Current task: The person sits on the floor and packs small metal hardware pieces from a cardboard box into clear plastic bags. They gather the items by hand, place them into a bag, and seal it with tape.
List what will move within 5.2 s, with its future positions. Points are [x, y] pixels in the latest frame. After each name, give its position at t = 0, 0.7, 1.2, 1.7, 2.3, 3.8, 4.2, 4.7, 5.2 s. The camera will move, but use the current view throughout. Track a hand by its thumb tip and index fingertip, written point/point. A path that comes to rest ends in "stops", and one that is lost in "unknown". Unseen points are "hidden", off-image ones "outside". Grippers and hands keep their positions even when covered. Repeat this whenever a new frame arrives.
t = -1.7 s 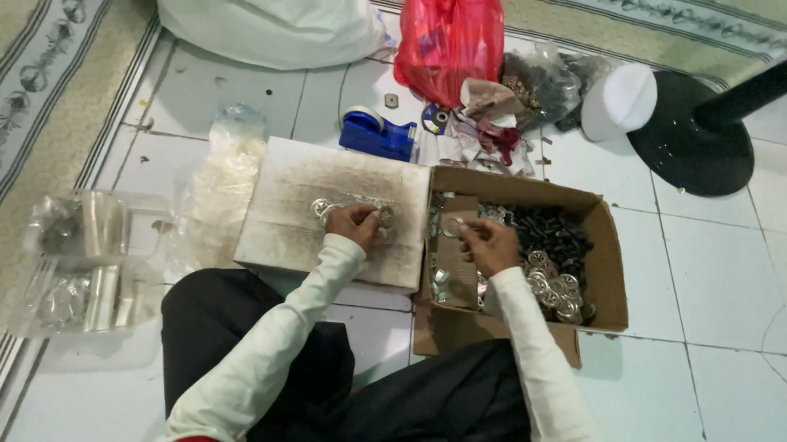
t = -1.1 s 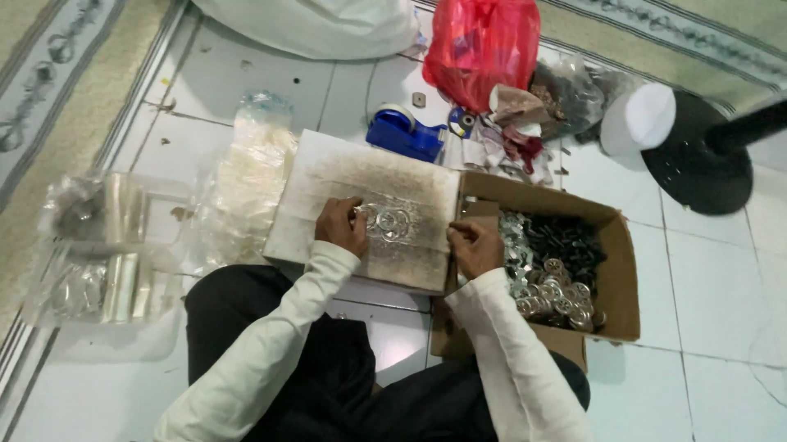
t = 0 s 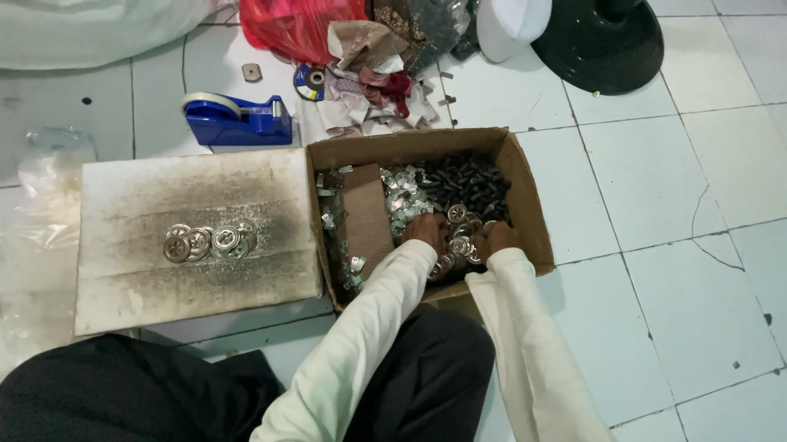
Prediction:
round slotted metal disc: hidden hidden hidden hidden [366, 231] [216, 260] stops
round slotted metal disc: hidden hidden hidden hidden hidden hidden hidden [433, 221] [309, 234]
round slotted metal disc: hidden hidden hidden hidden hidden hidden hidden [492, 214] [392, 222]
left hand: [445, 236]/[442, 229] [443, 239]/[441, 231] [449, 246]/[453, 222] [445, 234]/[449, 222] [355, 231]/[355, 221] [443, 227]/[442, 216] [441, 228]/[444, 223] [427, 217]/[429, 211] [293, 235]/[293, 229]
right hand: [475, 241]/[475, 240] [482, 252]/[495, 247] [496, 232]/[512, 235] [496, 230]/[512, 234] [426, 225]/[433, 220] [463, 247]/[465, 230] [469, 233]/[475, 228] [496, 212]/[502, 208] [396, 226]/[403, 219]

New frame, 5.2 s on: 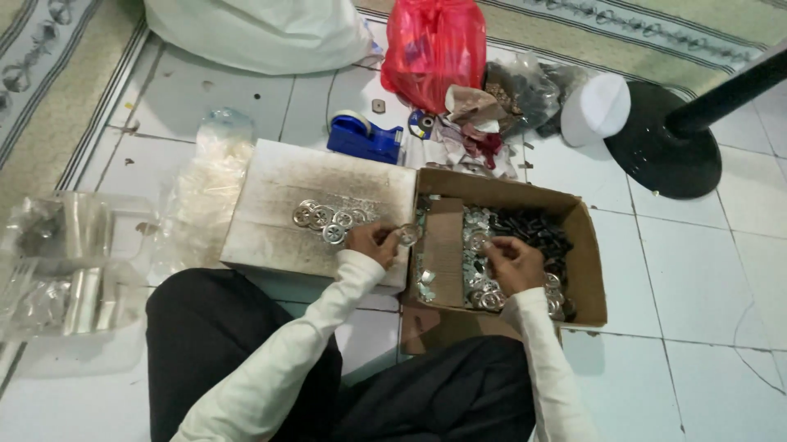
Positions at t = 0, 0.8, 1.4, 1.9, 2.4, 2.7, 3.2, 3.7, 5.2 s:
round slotted metal disc: hidden hidden hidden hidden [464, 241] [365, 224] hidden hidden hidden
round slotted metal disc: hidden hidden hidden hidden [515, 244] [433, 227] hidden hidden hidden
left hand: [397, 232]/[395, 228] [442, 252]/[446, 243] [483, 270]/[485, 263] [506, 266]/[509, 264] [458, 244]/[457, 239] [361, 226]/[361, 220] [335, 219]/[324, 209] [502, 276]/[505, 271] [535, 278]/[537, 276]
right hand: [483, 247]/[489, 244] [508, 246]/[509, 239] [528, 260]/[534, 250] [551, 266]/[555, 263] [520, 246]/[525, 245] [438, 233]/[444, 227] [410, 242]/[407, 233] [569, 283]/[569, 275] [562, 263]/[564, 261]

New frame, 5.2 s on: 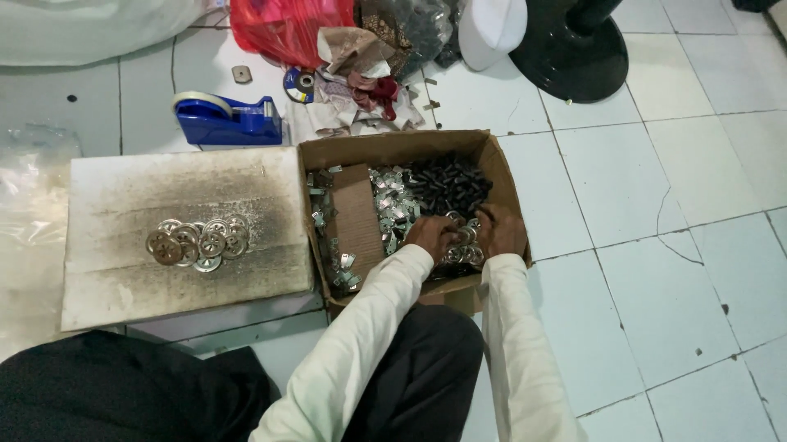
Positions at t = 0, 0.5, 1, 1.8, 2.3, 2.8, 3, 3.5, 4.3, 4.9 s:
round slotted metal disc: hidden hidden [406, 213] [208, 244] hidden hidden hidden hidden hidden hidden
round slotted metal disc: hidden hidden [461, 201] [246, 241] hidden hidden hidden hidden hidden hidden
left hand: [454, 232]/[456, 229] [447, 224]/[449, 223] [396, 215]/[396, 209] [190, 235]/[183, 229] [136, 277]/[136, 282] [147, 275]/[142, 272] [111, 267]/[109, 254] [105, 278]/[60, 273] [6, 249]/outside outside
right hand: [478, 209]/[481, 206] [480, 207]/[488, 204] [467, 207]/[473, 205] [259, 238]/[270, 228] [271, 276]/[275, 263] [272, 274]/[279, 264] [210, 265]/[216, 248] [93, 254]/[85, 235] [10, 269]/[7, 265] outside

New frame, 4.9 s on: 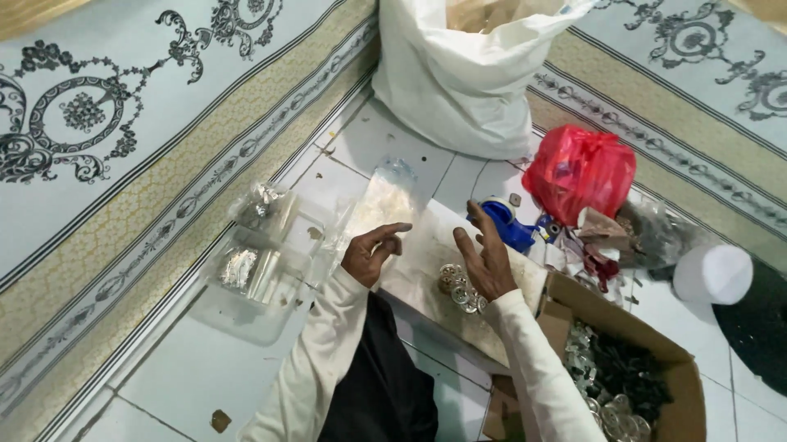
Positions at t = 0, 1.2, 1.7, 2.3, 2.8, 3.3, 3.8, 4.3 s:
clear plastic bag: [400, 255] [468, 297] [487, 299] [463, 296] [448, 295] [459, 291] [453, 287] [449, 283]
left hand: [393, 243]/[409, 226] [397, 264]/[400, 242] [358, 228]/[347, 208] [471, 277]/[460, 270] [444, 274]/[446, 271] [445, 285]/[447, 276] [453, 278]/[452, 274] [443, 277]/[443, 273]
right hand: [455, 230]/[470, 201] [538, 297]/[536, 291] [527, 302]/[529, 295] [465, 288]/[470, 283] [467, 290]/[467, 292] [480, 296]/[484, 298] [482, 299]/[495, 277] [476, 309]/[491, 284]

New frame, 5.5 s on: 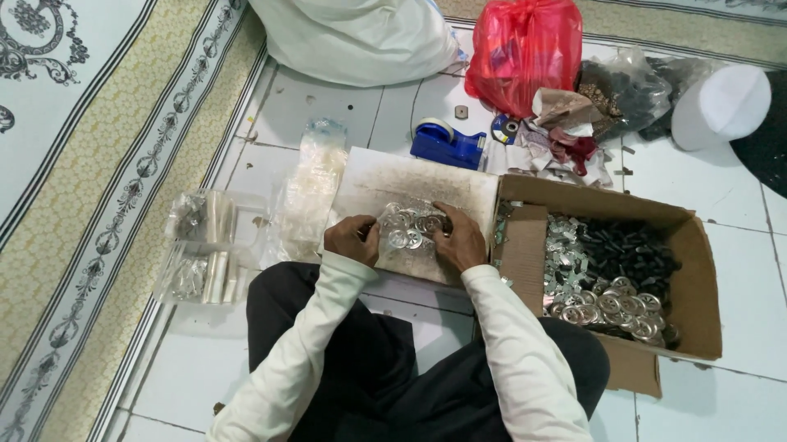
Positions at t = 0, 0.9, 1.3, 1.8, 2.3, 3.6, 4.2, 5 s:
small stack of metal discs: [437, 223] [431, 212] [421, 215] [410, 232] hidden hidden hidden hidden
small stack of metal discs: hidden hidden hidden hidden [439, 248] [438, 225] [434, 243] [438, 249]
left hand: [376, 225]/[374, 221] [382, 224]/[378, 218] [405, 219]/[405, 216] [404, 218]/[403, 216] [385, 215]/[382, 212] [384, 220]/[382, 218] stops
right hand: [439, 231]/[435, 204] [436, 214]/[443, 195] [424, 219]/[438, 208] [413, 229]/[406, 212] [436, 264]/[440, 238] [432, 234]/[436, 208] [431, 260]/[425, 232] [432, 262]/[432, 239]

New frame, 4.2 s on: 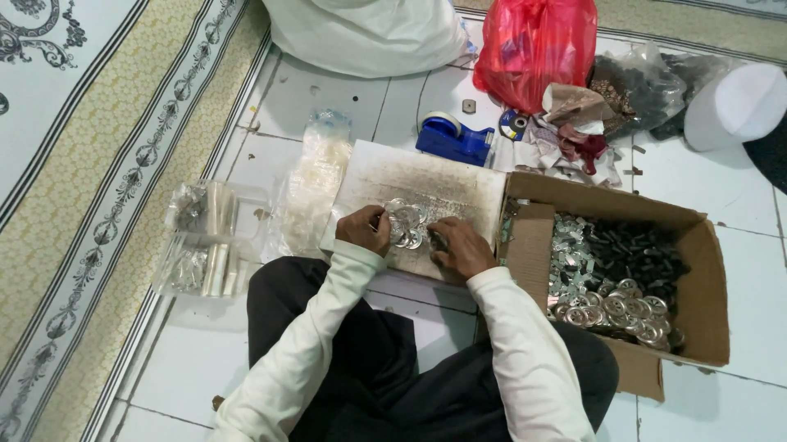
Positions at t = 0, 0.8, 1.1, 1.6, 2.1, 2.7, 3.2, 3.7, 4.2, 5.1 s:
clear plastic bag: [396, 226] [396, 228] [399, 226] [391, 229] [378, 222] [379, 211] [381, 211] [361, 215] [407, 216] [394, 217]
small stack of metal discs: [438, 239] [441, 245] [437, 218] [397, 216] hidden hidden [368, 238] [361, 237] hidden hidden
small stack of metal discs: hidden hidden hidden hidden hidden hidden [414, 223] [413, 218] [460, 197] [402, 186]
left hand: [385, 215]/[385, 214] [386, 216]/[385, 214] [391, 218]/[390, 214] [386, 212]/[384, 210] [363, 199]/[362, 197] [363, 171]/[363, 166] [356, 179]/[360, 175] [331, 173]/[336, 171] [383, 187]/[382, 185] [380, 170]/[382, 169]
right hand: [434, 256]/[428, 227] [435, 259]/[435, 235] [428, 223]/[450, 205] [392, 227]/[403, 211] [403, 229]/[395, 204] [398, 188]/[402, 188] [429, 192]/[433, 178] [412, 222]/[426, 210] [458, 191]/[469, 187] [398, 179]/[399, 174]

